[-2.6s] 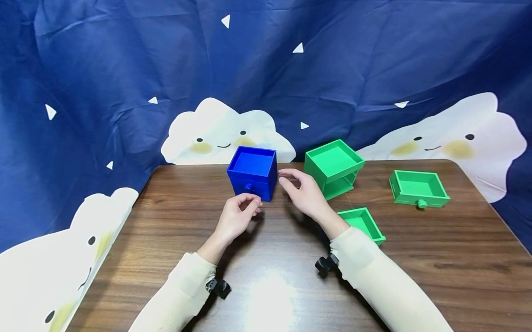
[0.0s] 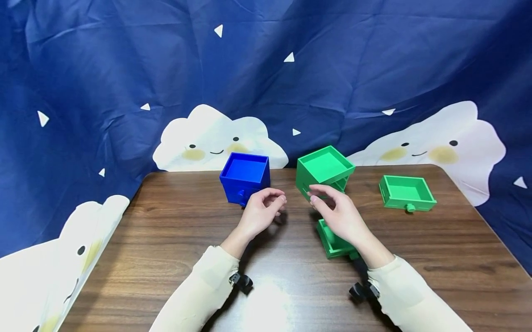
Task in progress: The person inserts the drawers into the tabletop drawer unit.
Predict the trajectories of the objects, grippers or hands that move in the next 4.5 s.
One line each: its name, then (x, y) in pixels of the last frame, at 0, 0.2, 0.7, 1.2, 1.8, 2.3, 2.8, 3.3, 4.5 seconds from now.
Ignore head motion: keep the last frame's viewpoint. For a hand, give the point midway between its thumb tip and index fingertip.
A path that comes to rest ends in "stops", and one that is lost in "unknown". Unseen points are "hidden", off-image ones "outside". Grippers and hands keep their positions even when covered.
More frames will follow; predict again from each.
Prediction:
left hand: (291, 197) (292, 196) (296, 190) (300, 184) (305, 175) (308, 169) (313, 166) stops
right hand: (317, 192) (320, 194) (327, 201) (337, 203) (345, 210) (354, 219) (363, 230) (368, 238) (366, 252)

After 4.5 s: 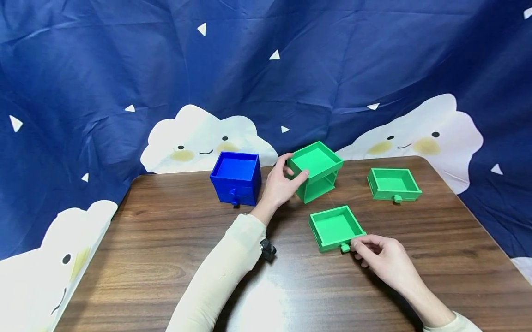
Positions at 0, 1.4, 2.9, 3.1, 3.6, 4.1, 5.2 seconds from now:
right hand: (357, 243) (349, 249) (357, 235) (358, 232) (359, 226) (355, 221) (348, 215)

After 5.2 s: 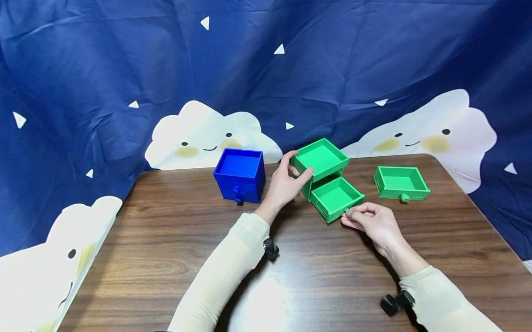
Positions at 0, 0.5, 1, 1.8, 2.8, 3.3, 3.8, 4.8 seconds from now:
green plastic drawer with knob: (336, 198) (336, 198) (336, 198) (336, 198) (336, 198) (322, 185) stops
right hand: (353, 214) (352, 212) (348, 208) (342, 202) (336, 195) (333, 192) (332, 190) (351, 196)

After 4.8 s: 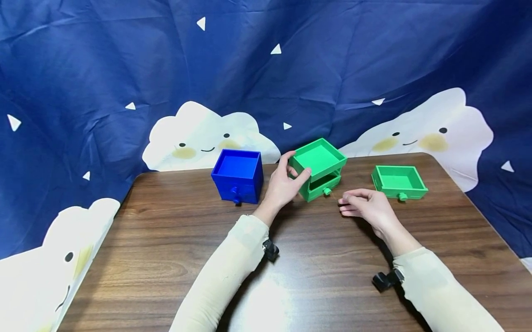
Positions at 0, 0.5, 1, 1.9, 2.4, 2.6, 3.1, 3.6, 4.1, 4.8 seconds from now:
right hand: (349, 196) (361, 199) (373, 201) (397, 204) (403, 202) (403, 201) (401, 199) (402, 199) (403, 198) (404, 195)

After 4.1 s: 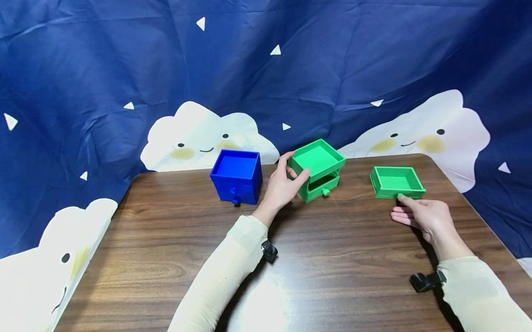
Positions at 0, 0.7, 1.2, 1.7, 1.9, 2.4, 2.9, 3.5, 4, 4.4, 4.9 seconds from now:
green plastic drawer with knob: (397, 183) (397, 182) (397, 184) (394, 187) (389, 189) (376, 189) (366, 189) (352, 190) (343, 191) (337, 191) (336, 190)
right hand: (402, 199) (403, 195) (403, 195) (401, 200) (398, 202) (387, 204) (378, 205) (367, 205) (358, 205) (354, 206) (351, 206)

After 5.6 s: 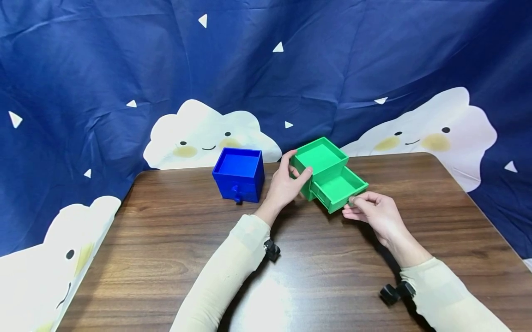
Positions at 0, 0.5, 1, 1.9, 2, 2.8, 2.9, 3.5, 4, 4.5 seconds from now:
green plastic drawer with knob: (338, 187) (338, 186) (338, 186) (338, 187) (338, 187) (334, 183) (333, 182) (329, 179) stops
right hand: (355, 202) (353, 201) (353, 201) (353, 200) (353, 200) (348, 195) (347, 194) (342, 188) (337, 182) (334, 181)

